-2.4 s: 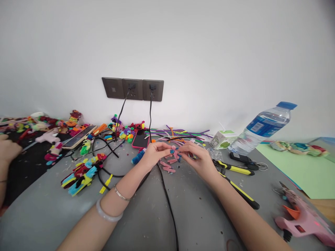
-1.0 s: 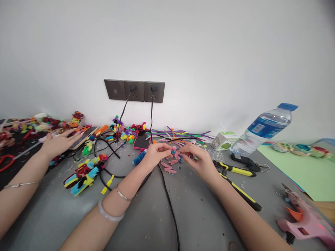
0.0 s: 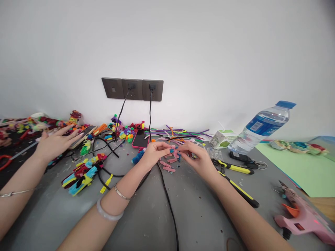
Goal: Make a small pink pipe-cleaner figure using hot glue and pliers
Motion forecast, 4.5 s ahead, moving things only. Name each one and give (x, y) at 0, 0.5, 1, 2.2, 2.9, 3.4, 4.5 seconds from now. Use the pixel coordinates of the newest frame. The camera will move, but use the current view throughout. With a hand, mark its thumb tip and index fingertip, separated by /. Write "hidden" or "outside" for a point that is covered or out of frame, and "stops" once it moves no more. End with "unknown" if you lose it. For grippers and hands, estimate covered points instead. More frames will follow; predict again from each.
left hand: (176, 149)/(173, 150) (175, 149)/(173, 149) (175, 150)/(173, 150) (175, 147)/(171, 148) (176, 151)/(172, 150) (174, 152)/(172, 142) (172, 152)/(173, 145)
right hand: (180, 152)/(176, 152) (180, 152)/(176, 152) (180, 152)/(176, 152) (177, 156)/(175, 150) (182, 152)/(177, 150) (184, 150)/(184, 146) (183, 151)/(183, 148)

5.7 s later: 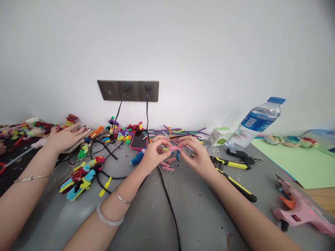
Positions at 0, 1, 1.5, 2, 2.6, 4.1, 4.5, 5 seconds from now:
pink hot glue gun: (302, 209) hidden hidden (270, 148) (202, 132) (193, 142) stops
small pink pipe-cleaner figure: (175, 149) (173, 150) (172, 147) (170, 145) (167, 143) (166, 140) stops
left hand: (172, 151)/(171, 149) (168, 153)/(169, 151) (167, 151)/(167, 148) (165, 148)/(167, 145) (163, 146)/(165, 143) (161, 144)/(162, 141) stops

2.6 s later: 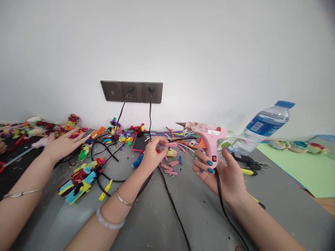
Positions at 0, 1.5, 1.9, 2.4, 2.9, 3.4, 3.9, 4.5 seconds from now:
pink hot glue gun: (208, 135) (198, 145) (197, 145) (197, 144) stops
right hand: (221, 145)/(214, 162) (203, 148)/(195, 160) (202, 150)/(194, 162) (203, 149)/(194, 161) (203, 148)/(197, 162) (203, 148)/(197, 161) stops

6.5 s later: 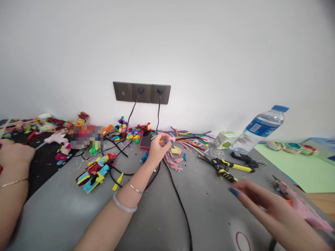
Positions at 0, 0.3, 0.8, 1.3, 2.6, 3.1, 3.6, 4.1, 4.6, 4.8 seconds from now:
small pink pipe-cleaner figure: (172, 139) (172, 140) (175, 141) (179, 145) (184, 149) stops
short pink pipe-cleaner piece: (173, 165) (173, 165) (173, 162) (192, 144) (184, 155) stops
left hand: (170, 143)/(170, 139) (172, 142)/(170, 139) (173, 141)/(172, 139) (177, 144)/(176, 142) (185, 150)/(180, 148) (185, 149)/(179, 147) (185, 150)/(179, 148) (185, 151)/(180, 150) (185, 148)/(182, 148) (185, 149)/(182, 148)
right hand: (221, 186)/(218, 186) (178, 165)/(175, 168) (181, 164)/(179, 167) (192, 145)/(190, 146) (187, 150)/(187, 153) (186, 151)/(186, 155) (186, 151)/(186, 154) (185, 152)/(186, 154) (188, 149)/(187, 152) (188, 149)/(187, 153)

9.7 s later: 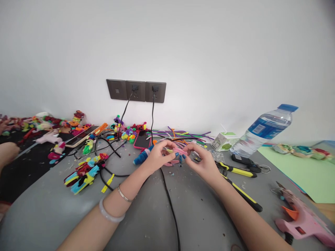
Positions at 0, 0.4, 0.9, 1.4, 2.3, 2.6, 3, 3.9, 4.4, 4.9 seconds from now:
left hand: (177, 153)/(176, 149) (176, 155)/(176, 152) (176, 156)/(176, 153) (176, 157)/(176, 154) (177, 155)/(177, 146) (174, 149)/(173, 150) (174, 149)/(176, 148) (160, 136)/(164, 143) (163, 148)/(167, 136) (176, 155)/(178, 151)

